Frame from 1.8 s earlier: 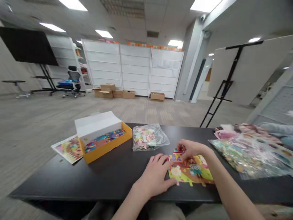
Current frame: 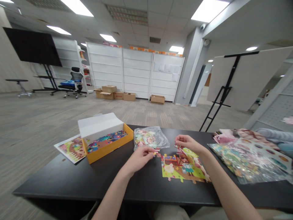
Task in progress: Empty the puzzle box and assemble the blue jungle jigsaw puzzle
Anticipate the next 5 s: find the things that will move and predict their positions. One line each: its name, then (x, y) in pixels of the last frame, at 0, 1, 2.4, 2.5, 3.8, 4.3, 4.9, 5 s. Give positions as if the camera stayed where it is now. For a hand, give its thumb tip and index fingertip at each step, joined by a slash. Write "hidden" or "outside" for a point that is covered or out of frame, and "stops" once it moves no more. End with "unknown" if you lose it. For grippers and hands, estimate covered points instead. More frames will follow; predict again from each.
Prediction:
left hand: (156, 155)/(157, 154) (166, 165)/(168, 165) (161, 156)/(154, 142) (161, 157)/(159, 149) (168, 159)/(167, 160) (161, 153)/(153, 141) (160, 150)/(156, 141) (162, 153)/(158, 144)
right hand: (176, 143)/(177, 144) (180, 149)/(181, 143) (175, 154)/(175, 149) (179, 158)/(177, 149) (175, 151)/(173, 149) (188, 153)/(187, 147) (186, 147)/(189, 145) (186, 144)/(188, 144)

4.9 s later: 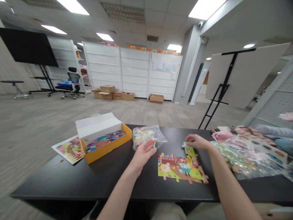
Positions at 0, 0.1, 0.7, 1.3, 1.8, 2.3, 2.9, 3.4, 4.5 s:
assembled cartoon jigsaw section: (182, 168) (182, 167) (180, 168) (170, 166) (172, 168) stops
green and pale blue jigsaw strip: (189, 149) (189, 148) (185, 148) (178, 149) (169, 155) (167, 153) (165, 156) (158, 156) hidden
left hand: (158, 149)/(155, 140) (160, 152)/(157, 143) (169, 174)/(170, 173) (157, 165)/(155, 168) (166, 164)/(162, 162) (164, 161)/(161, 165) (165, 157)/(160, 153) (157, 152)/(153, 155) (153, 153)/(153, 144)
right hand: (185, 145)/(187, 143) (184, 143)/(186, 142) (183, 141)/(184, 141) (177, 143)/(176, 139) (168, 149)/(168, 145) (168, 146)/(167, 142) (170, 153)/(165, 148) (171, 149)/(166, 147) (173, 154)/(170, 149)

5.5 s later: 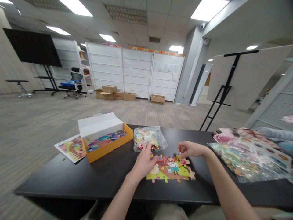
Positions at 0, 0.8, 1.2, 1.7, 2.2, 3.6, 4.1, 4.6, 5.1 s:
assembled cartoon jigsaw section: (170, 169) (170, 171) (170, 171) (170, 170) (170, 167) (164, 171) (157, 170) stops
jigsaw pieces with girl picture: hidden hidden hidden hidden (172, 162) (168, 163) (168, 159) (165, 160) (158, 151)
left hand: (156, 156)/(154, 144) (162, 159)/(161, 159) (157, 156)/(156, 141) (158, 155)/(160, 152) (160, 166)/(162, 164) (170, 174)/(163, 167) (168, 166)/(165, 153) (161, 157)/(161, 151) (156, 152)/(158, 148)
right hand: (180, 160)/(181, 153) (170, 154)/(170, 152) (172, 153)/(172, 150) (179, 173)/(174, 157) (174, 162)/(173, 159) (172, 167)/(170, 162) (172, 164)/(171, 153) (167, 159)/(167, 156) (170, 157)/(169, 154)

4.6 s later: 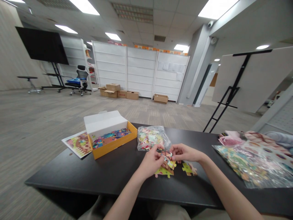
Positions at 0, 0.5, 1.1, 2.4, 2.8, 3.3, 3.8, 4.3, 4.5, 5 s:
assembled cartoon jigsaw section: (164, 171) (164, 171) (164, 171) (166, 170) (166, 170) (165, 172) (161, 169) (159, 170) (158, 171) (158, 173)
jigsaw pieces with girl picture: (169, 161) (163, 150) hidden hidden hidden hidden hidden hidden hidden hidden
left hand: (166, 157)/(165, 151) (160, 152)/(163, 148) (161, 156)/(160, 146) (163, 169)/(162, 160) (163, 169)/(161, 165) (163, 167)/(163, 164) (166, 184)/(160, 165) (166, 185)/(161, 165) (167, 182)/(160, 165) (166, 158)/(166, 157)
right hand: (172, 160)/(171, 156) (174, 157)/(173, 155) (170, 163)/(170, 155) (169, 163)/(168, 160) (168, 159)/(167, 159) (169, 164)/(171, 162) (172, 175)/(166, 160) (170, 174)/(167, 162) (169, 161)/(167, 157) (171, 150)/(171, 146)

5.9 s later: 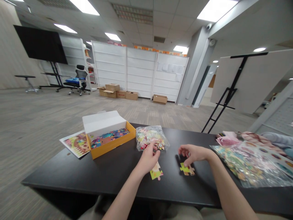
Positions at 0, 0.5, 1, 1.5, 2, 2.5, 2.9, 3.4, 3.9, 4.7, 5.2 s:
assembled cartoon jigsaw section: (156, 172) (156, 172) (157, 169) (156, 168) (166, 172) (168, 175) (169, 173) (165, 164) (165, 159) (159, 154) (158, 160)
green and brown jigsaw corner piece: (187, 169) (184, 164) (182, 158) (174, 160) (169, 162) (169, 163) (170, 160) (172, 157) hidden hidden hidden
left hand: (158, 152)/(159, 144) (162, 152)/(160, 145) (162, 170)/(160, 159) (160, 181)/(155, 159) (170, 188)/(164, 156) (172, 188)/(164, 152) (174, 187)/(169, 158) (164, 162)/(165, 160) (165, 157)/(163, 152) (160, 155)/(154, 146) (142, 156)/(146, 148)
right hand: (185, 168)/(180, 156) (184, 168)/(182, 157) (182, 163)/(180, 154) (173, 162)/(172, 157) (168, 164)/(167, 160) (167, 167)/(168, 159) (170, 161)/(170, 156) (172, 158)/(171, 154) (166, 155)/(166, 152) (165, 155)/(161, 146) (163, 159)/(161, 160)

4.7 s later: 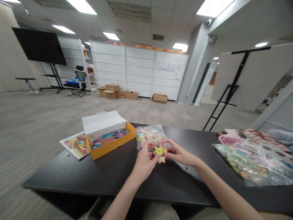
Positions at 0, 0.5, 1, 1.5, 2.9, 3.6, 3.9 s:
clear plastic bag of puzzle pieces: (151, 136) (151, 136) (151, 137) (151, 135) (154, 139) (158, 143) (159, 147)
assembled cartoon jigsaw section: (160, 154) (159, 160) (159, 161) hidden hidden hidden hidden
left hand: (161, 155)/(155, 146) (143, 156)/(147, 148) (146, 156)/(151, 144) (154, 161)/(156, 140) (149, 159)/(158, 154) (171, 163)/(175, 162) (179, 169)/(184, 166)
right hand: (166, 155)/(162, 146) (165, 159)/(162, 160) (165, 163)/(161, 161) (162, 159)/(155, 143) (172, 149)/(180, 153) (174, 154)/(177, 159) (176, 151)/(177, 153)

